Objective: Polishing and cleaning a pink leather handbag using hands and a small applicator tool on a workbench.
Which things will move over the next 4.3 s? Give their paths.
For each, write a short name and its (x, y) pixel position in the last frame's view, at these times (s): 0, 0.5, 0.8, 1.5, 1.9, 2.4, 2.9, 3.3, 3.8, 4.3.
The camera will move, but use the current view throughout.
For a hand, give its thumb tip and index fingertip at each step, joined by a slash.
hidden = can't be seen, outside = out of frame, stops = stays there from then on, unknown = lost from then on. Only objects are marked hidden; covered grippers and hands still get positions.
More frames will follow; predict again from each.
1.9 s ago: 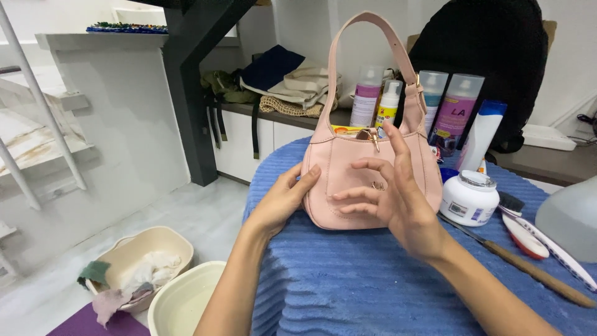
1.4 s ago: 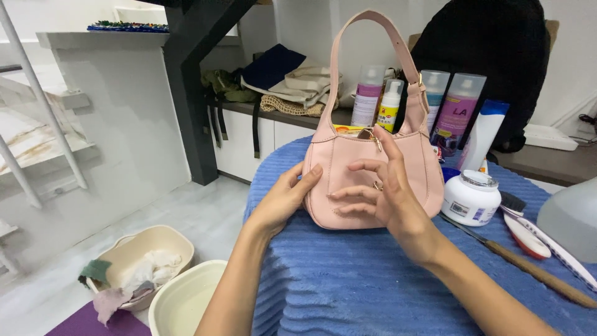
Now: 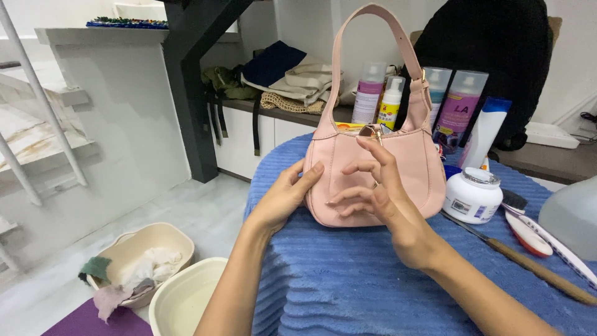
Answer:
left hand: (322, 165)/(333, 159) (321, 165)/(332, 157) (321, 165)/(333, 159) (322, 166)/(333, 158) (322, 163)/(327, 156) (324, 165)/(335, 161) (325, 165)/(335, 160) (311, 158)/(332, 160) (312, 159)/(330, 154) (306, 154)/(330, 162)
right hand: (378, 187)/(358, 139) (378, 187)/(360, 139) (385, 189)/(362, 138) (372, 193)/(355, 146) (394, 193)/(367, 138) (452, 308)/(378, 231) (445, 268)/(388, 203) (336, 220)/(323, 166) (331, 237)/(323, 180) (309, 241)/(309, 174)

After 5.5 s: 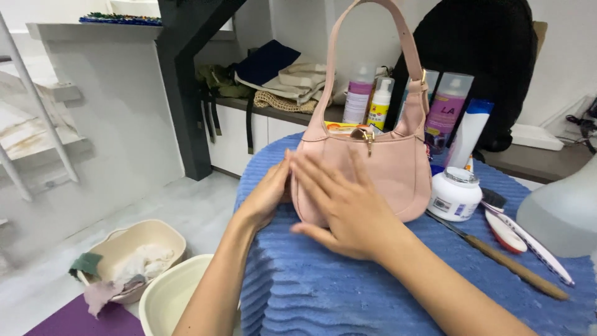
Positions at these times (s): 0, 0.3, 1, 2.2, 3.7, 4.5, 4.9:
pink leather handbag: (362, 172) (360, 169) (358, 167) stops
left hand: (290, 152)/(316, 160) (294, 151)/(315, 158) (297, 152)/(315, 150) (297, 153)/(315, 154) (294, 150)/(308, 151) (297, 153)/(314, 153) (300, 156)/(318, 156)
right hand: (291, 230)/(292, 162) (296, 242)/(296, 171) (313, 255)/(305, 193) (301, 259)/(295, 190) (312, 263)/(300, 203) (317, 219)/(322, 161) (321, 218)/(327, 149)

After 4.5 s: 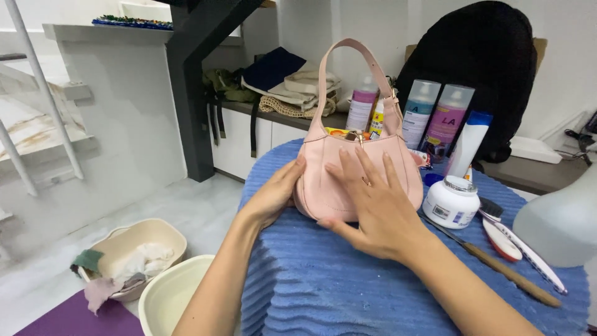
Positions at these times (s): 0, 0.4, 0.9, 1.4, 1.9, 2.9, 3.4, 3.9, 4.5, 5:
right hand: (320, 222)/(327, 166) (324, 221)/(333, 155) (326, 231)/(327, 168) (333, 248)/(331, 184) (340, 255)/(337, 201) (386, 178)/(405, 174) (388, 181)/(413, 173) (389, 182)/(420, 169) (387, 185)/(406, 171) (403, 177)/(406, 172)

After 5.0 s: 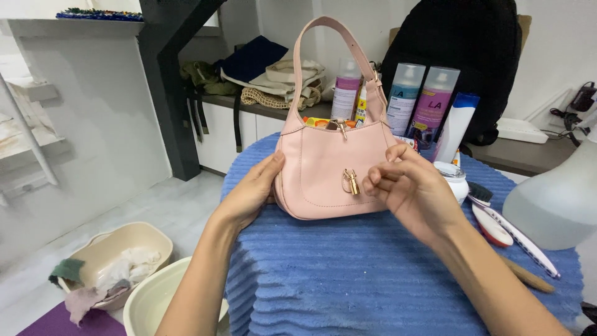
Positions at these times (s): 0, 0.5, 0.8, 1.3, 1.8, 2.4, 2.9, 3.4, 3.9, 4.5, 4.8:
pink leather handbag: (340, 164) (339, 164) (339, 164) (333, 162) (329, 163) (331, 163) (336, 162) (337, 163) (347, 166) (348, 167) (350, 171)
left hand: (287, 151)/(297, 149) (280, 153)/(299, 156) (281, 153)/(299, 151) (284, 156)/(302, 162) (281, 155)/(300, 161) (280, 156)/(298, 159) (283, 158)/(298, 161) (285, 161)/(299, 152) (285, 162)/(289, 154) (280, 156)/(292, 145) (277, 151)/(291, 148)
right hand: (387, 164)/(389, 159) (313, 247)/(307, 244) (310, 238)/(306, 194) (307, 232)/(335, 192) (299, 251)/(320, 186) (300, 229)/(339, 184) (291, 259)/(302, 204) (278, 212)/(297, 148) (297, 280)/(292, 203) (285, 262)/(280, 178) (296, 277)/(280, 213)

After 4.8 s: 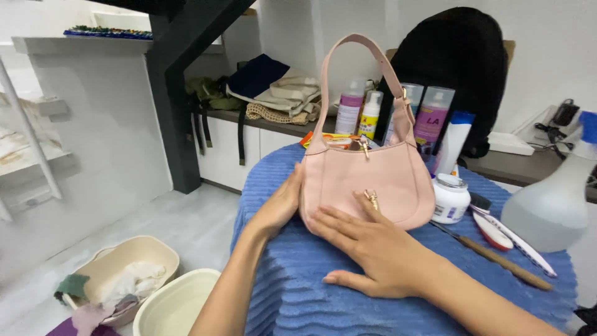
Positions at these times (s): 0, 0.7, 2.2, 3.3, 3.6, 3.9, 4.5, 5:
left hand: (299, 165)/(307, 161) (310, 174)/(320, 158) (312, 172)/(323, 159) (310, 170)/(320, 159) (309, 168)/(321, 162) (308, 169)/(319, 163) (309, 173)/(322, 163) (314, 166)/(321, 155)
right hand: (325, 281)/(307, 222) (321, 261)/(327, 194) (325, 267)/(326, 218) (340, 244)/(353, 193) (346, 249)/(337, 213) (338, 250)/(337, 200) (331, 248)/(341, 191) (444, 168)/(449, 155)

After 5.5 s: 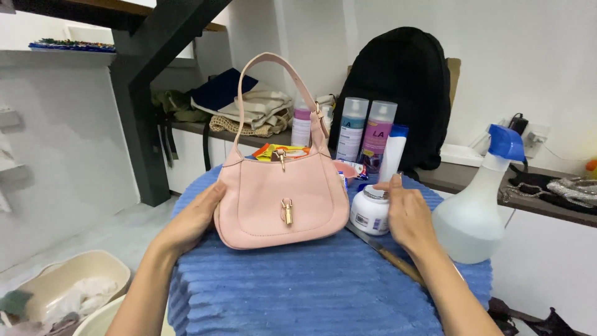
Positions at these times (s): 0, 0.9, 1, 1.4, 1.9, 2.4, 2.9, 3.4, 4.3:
right hand: (400, 178)/(370, 191) (388, 178)/(386, 191) (389, 187)/(395, 194) (378, 184)/(377, 183) (380, 187)/(379, 184) (294, 212)/(269, 204) (270, 253)/(272, 208) (271, 262)/(267, 212) (275, 248)/(272, 203)

